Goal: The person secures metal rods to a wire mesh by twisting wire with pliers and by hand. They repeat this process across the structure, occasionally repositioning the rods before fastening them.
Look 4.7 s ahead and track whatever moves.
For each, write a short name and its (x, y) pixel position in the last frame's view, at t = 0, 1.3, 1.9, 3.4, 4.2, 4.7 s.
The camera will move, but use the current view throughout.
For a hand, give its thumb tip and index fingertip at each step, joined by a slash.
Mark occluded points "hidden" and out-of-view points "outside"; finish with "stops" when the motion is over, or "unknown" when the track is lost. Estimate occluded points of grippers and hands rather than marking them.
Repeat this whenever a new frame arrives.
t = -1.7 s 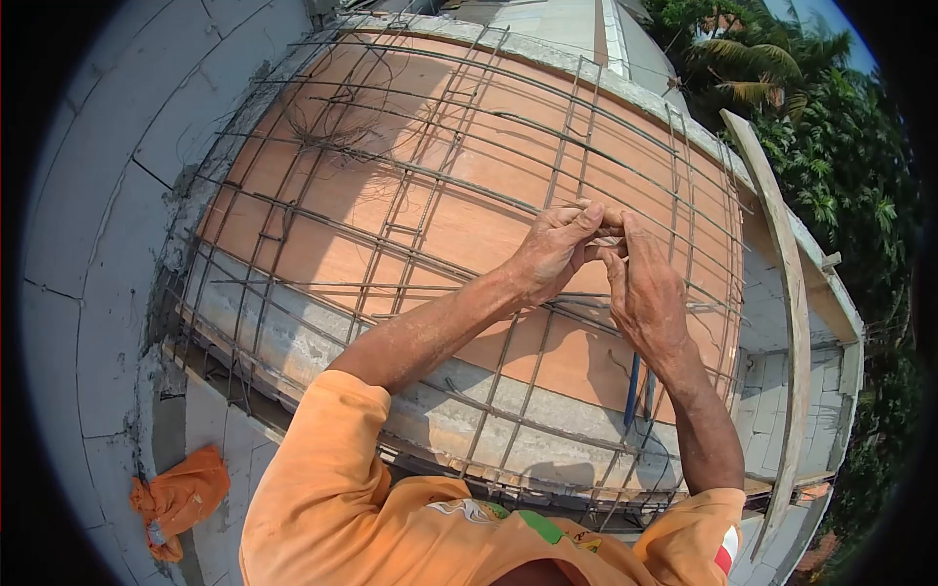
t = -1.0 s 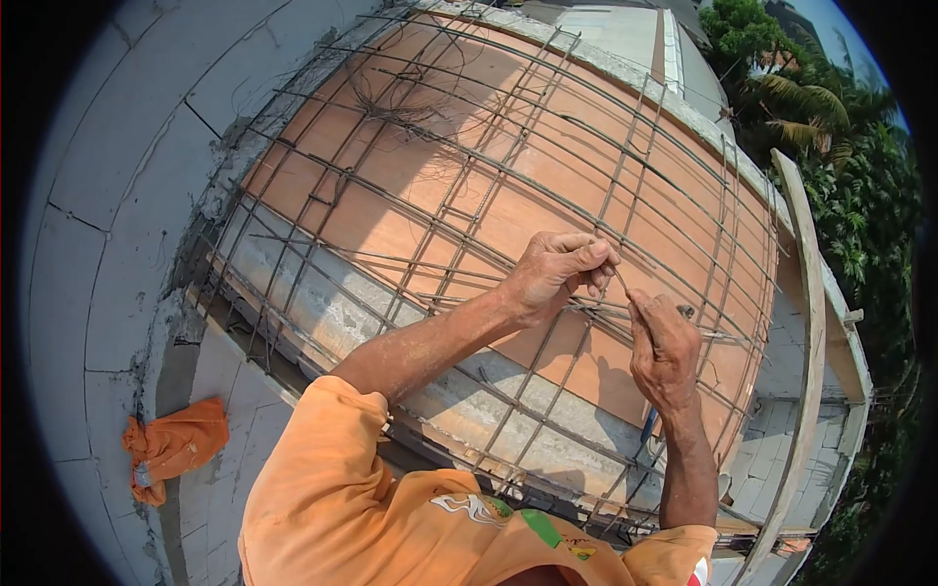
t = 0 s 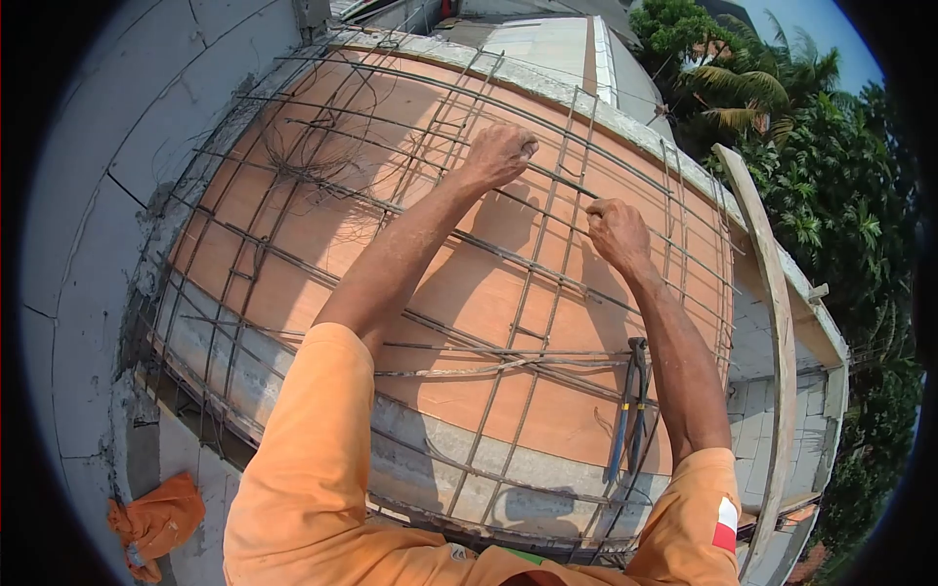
short piece of tie wire: (531, 151) (558, 180) (558, 174) (561, 173) (566, 153) hidden
left hand: (537, 142)/(531, 139) (546, 160)/(531, 130) (551, 170)/(547, 134) (552, 172)/(550, 142) (554, 172)/(557, 151) (557, 171)/(558, 145)
right hand: (599, 212)/(591, 204) (567, 195)/(569, 195) (573, 183)/(578, 183) (584, 178)/(586, 179) (574, 150)/(562, 129) (641, 399)/(654, 384)

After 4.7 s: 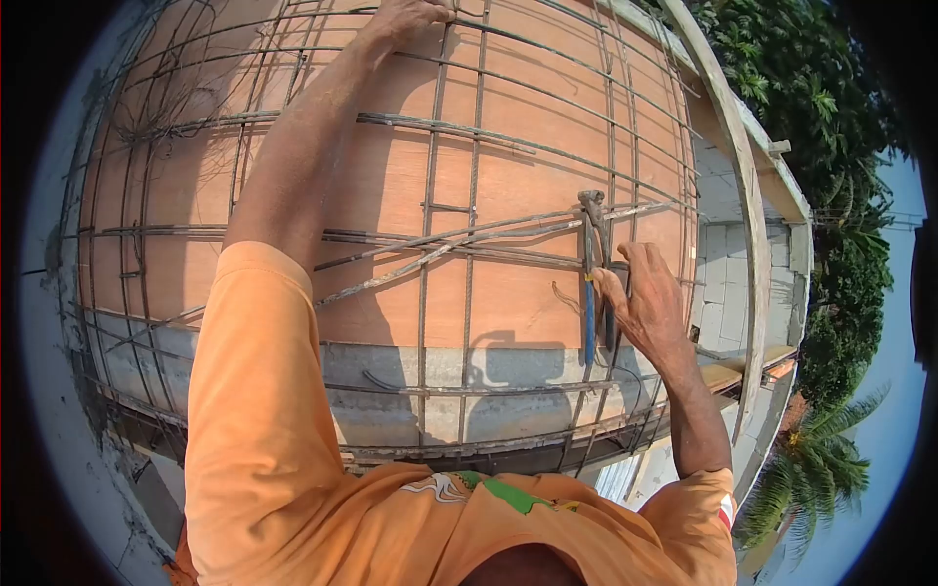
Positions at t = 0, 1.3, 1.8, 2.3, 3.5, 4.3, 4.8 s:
blue-handled pliers: (596, 272) (596, 111) outside outside (502, 14) outside (525, 13)
short piece of tie wire: hidden (450, 16) (455, 16) (455, 13) (445, 22) (430, 19) (437, 18)
left hand: (451, 12)/outside (445, 11)/outside (439, 14)/outside (436, 14)/outside (446, 14)/outside outside/(470, 18) outside
right hand: (609, 269)/(623, 250) (627, 181)/(626, 173) outside outside (505, 10)/(542, 10) outside (509, 14)/(549, 24)

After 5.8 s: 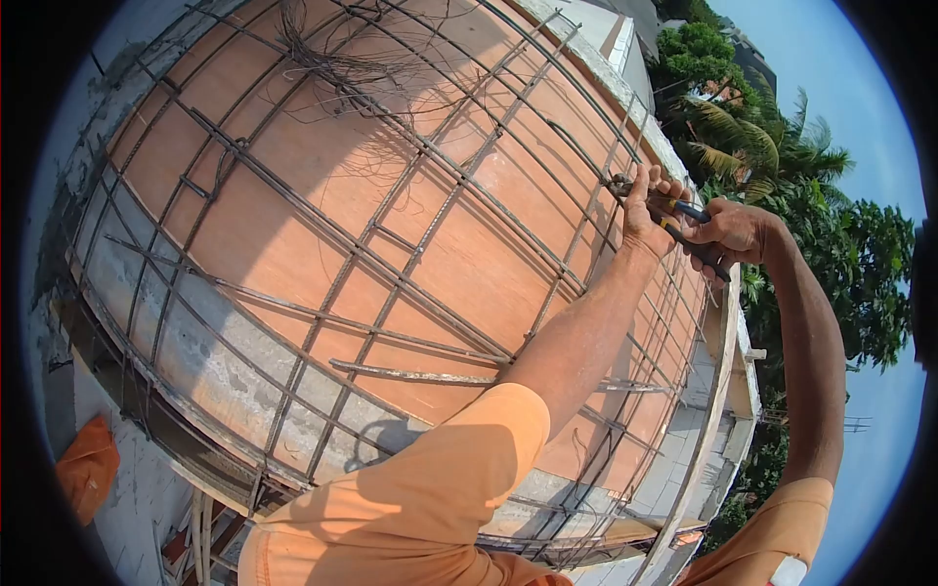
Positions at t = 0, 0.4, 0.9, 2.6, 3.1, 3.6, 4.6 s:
right hand: (685, 231)/(693, 243) (712, 216)/(712, 188) (682, 249)/(687, 267) (686, 290)/(692, 281) unknown

